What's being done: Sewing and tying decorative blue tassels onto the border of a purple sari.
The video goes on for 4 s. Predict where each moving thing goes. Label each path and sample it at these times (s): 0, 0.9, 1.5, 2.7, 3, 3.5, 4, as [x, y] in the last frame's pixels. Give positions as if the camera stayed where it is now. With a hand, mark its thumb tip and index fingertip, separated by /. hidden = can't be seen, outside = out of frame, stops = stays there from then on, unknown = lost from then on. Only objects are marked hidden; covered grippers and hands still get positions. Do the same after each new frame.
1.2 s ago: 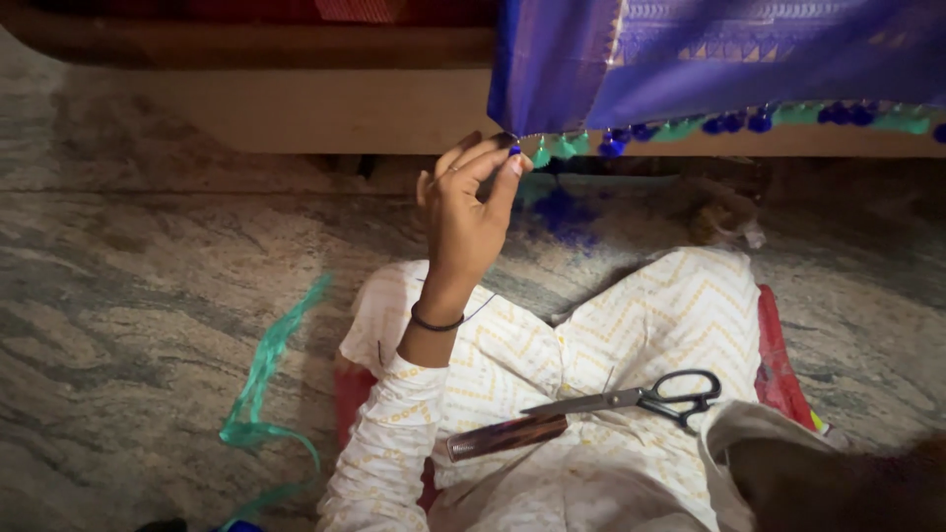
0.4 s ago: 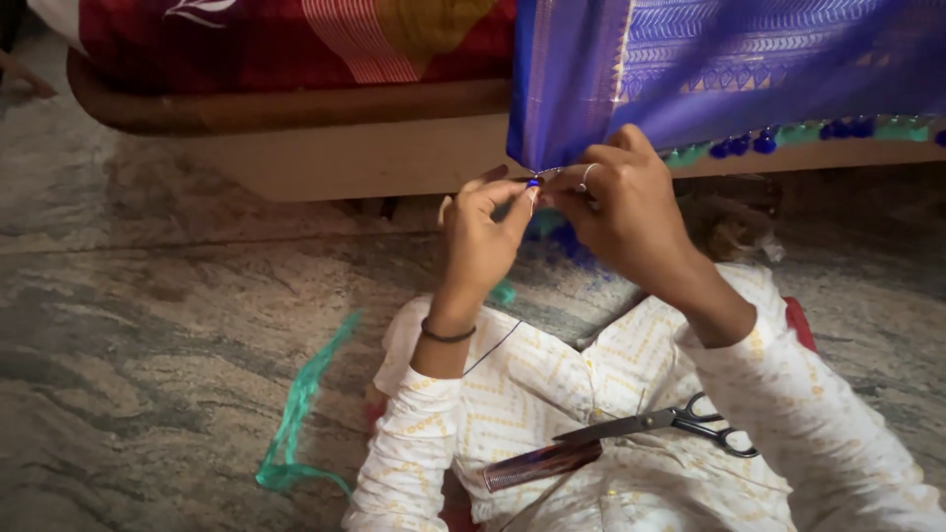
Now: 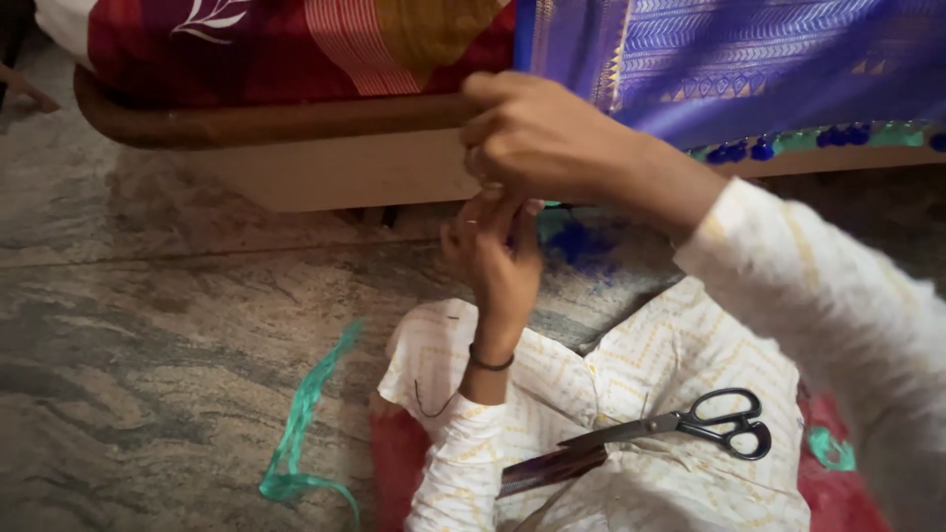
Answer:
right hand: [500, 176]/[510, 164] [567, 193]/[542, 183] [547, 204]/[542, 190] [560, 210]/[552, 196] [561, 213]/[551, 194] [566, 184]/[571, 185] [554, 200]/[549, 196]

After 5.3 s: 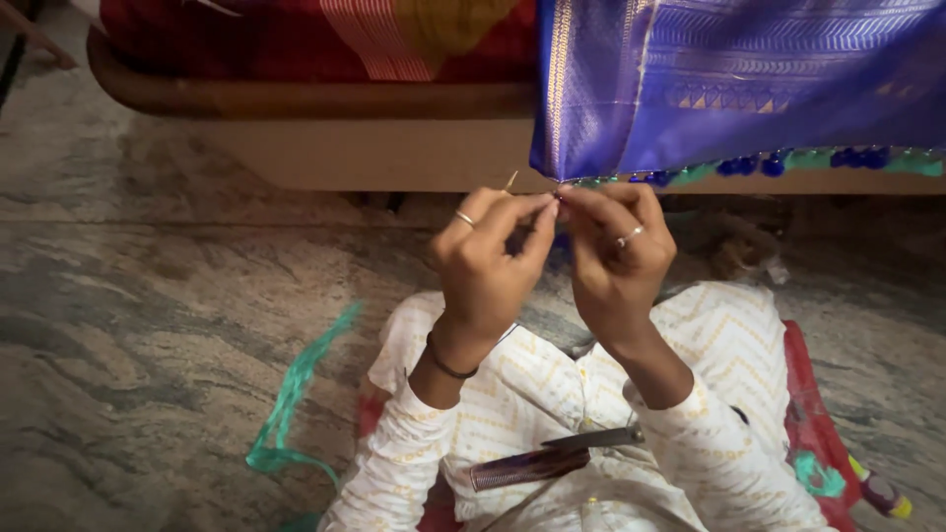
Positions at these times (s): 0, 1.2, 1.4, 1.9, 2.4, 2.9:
blue thread tassel: [559, 201] [563, 205] [558, 212] [542, 199] [555, 205] [572, 215]
sewing needle with thread: hidden [559, 235] [553, 233] [536, 229] [553, 236] hidden
left hand: [548, 205]/[541, 199] [556, 202]/[552, 194] [549, 195]/[544, 189] [531, 191]/[531, 194] [532, 190]/[533, 194] [558, 179]/[558, 207]
right hand: [570, 207]/[575, 191] [580, 199]/[579, 195] [570, 195]/[578, 186] [565, 203]/[564, 190] [591, 193]/[594, 187] [587, 183]/[587, 185]

